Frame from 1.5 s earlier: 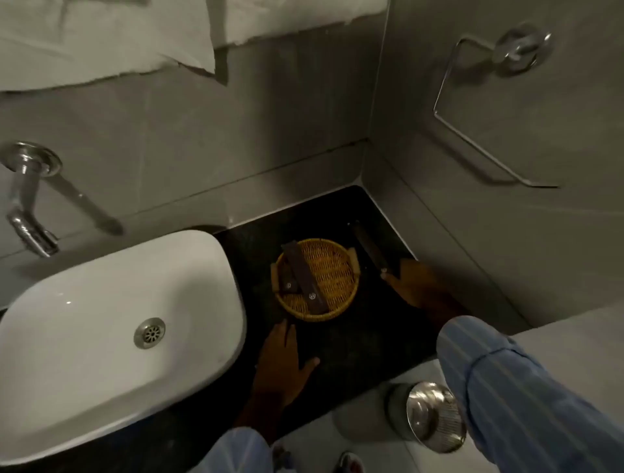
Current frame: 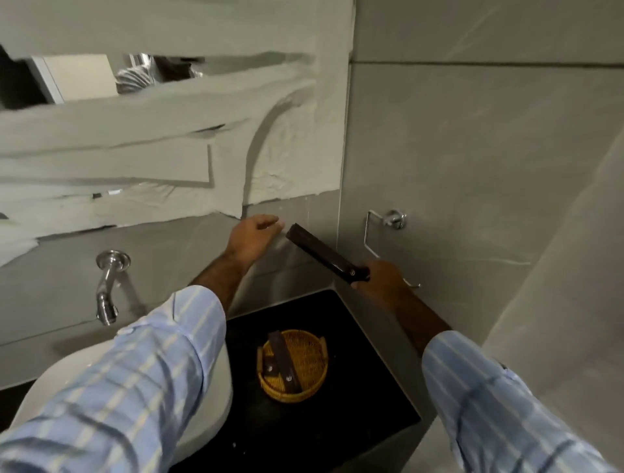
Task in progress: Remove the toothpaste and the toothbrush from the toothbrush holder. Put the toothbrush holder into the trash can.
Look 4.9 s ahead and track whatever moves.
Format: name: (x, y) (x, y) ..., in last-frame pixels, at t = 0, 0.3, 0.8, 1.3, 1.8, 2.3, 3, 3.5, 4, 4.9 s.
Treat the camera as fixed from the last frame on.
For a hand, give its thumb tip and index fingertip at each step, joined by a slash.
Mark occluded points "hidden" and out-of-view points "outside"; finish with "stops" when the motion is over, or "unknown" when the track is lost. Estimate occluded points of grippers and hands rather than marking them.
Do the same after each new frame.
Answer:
long brown toothbrush box: (326, 254) (322, 224) (320, 203) (313, 201) (323, 196) (320, 170) (323, 168) (326, 152) (352, 134) (392, 393)
small red and blue toothpaste tube: hidden hidden hidden hidden hidden hidden (297, 234) (300, 228) (270, 245) (355, 416)
white toothbrush: hidden hidden hidden hidden hidden hidden hidden hidden (281, 216) (365, 391)
left hand: (284, 222)/(281, 220) (282, 196)/(283, 198) (275, 180)/(282, 177) (284, 176)/(281, 177) (274, 200)/(274, 190) (273, 213)/(280, 212) (300, 225)/(304, 224) (301, 220)/(302, 220) (272, 237)/(275, 243) (356, 411)/(358, 410)
right hand: (354, 284)/(358, 274) (358, 256)/(359, 243) (354, 234)/(359, 216) (326, 227)/(337, 247) (316, 192)/(313, 199) (309, 172)/(309, 176) (316, 171)/(320, 176) (319, 169)/(324, 168) (343, 151)/(345, 153) (394, 406)/(391, 404)

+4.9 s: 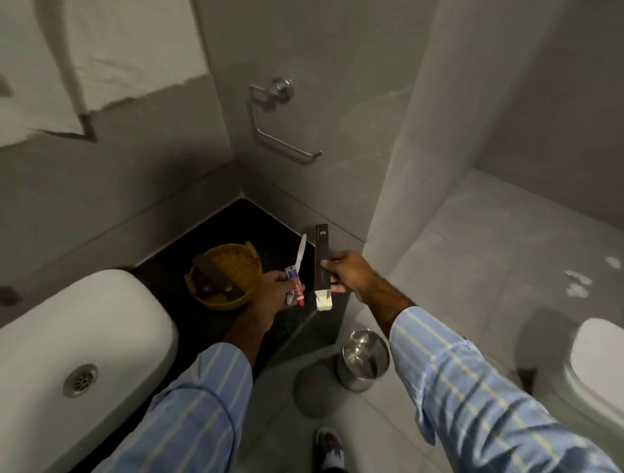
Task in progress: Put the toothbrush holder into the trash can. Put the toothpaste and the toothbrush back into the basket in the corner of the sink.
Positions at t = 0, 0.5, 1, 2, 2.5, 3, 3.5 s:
long brown toothbrush box: (323, 263) (369, 339) (376, 361) (359, 360) (359, 360) (359, 360) hidden
small red and blue toothpaste tube: (295, 286) (343, 344) (343, 341) (331, 278) (271, 237) (206, 235) (214, 247)
white toothbrush: (298, 263) (350, 321) (349, 322) (352, 284) (303, 258) (241, 236) (235, 248)
left hand: (296, 282)/(297, 280) (344, 340)/(342, 342) (343, 337)/(342, 336) (331, 281)/(330, 278) (268, 237)/(257, 231) (201, 228)/(200, 228) (216, 244)/(210, 240)
right hand: (325, 264)/(322, 264) (380, 331)/(378, 338) (386, 335)/(382, 336) (340, 279)/(334, 276) (300, 259)/(277, 228) (237, 229)/(232, 203) (232, 232)/(227, 221)

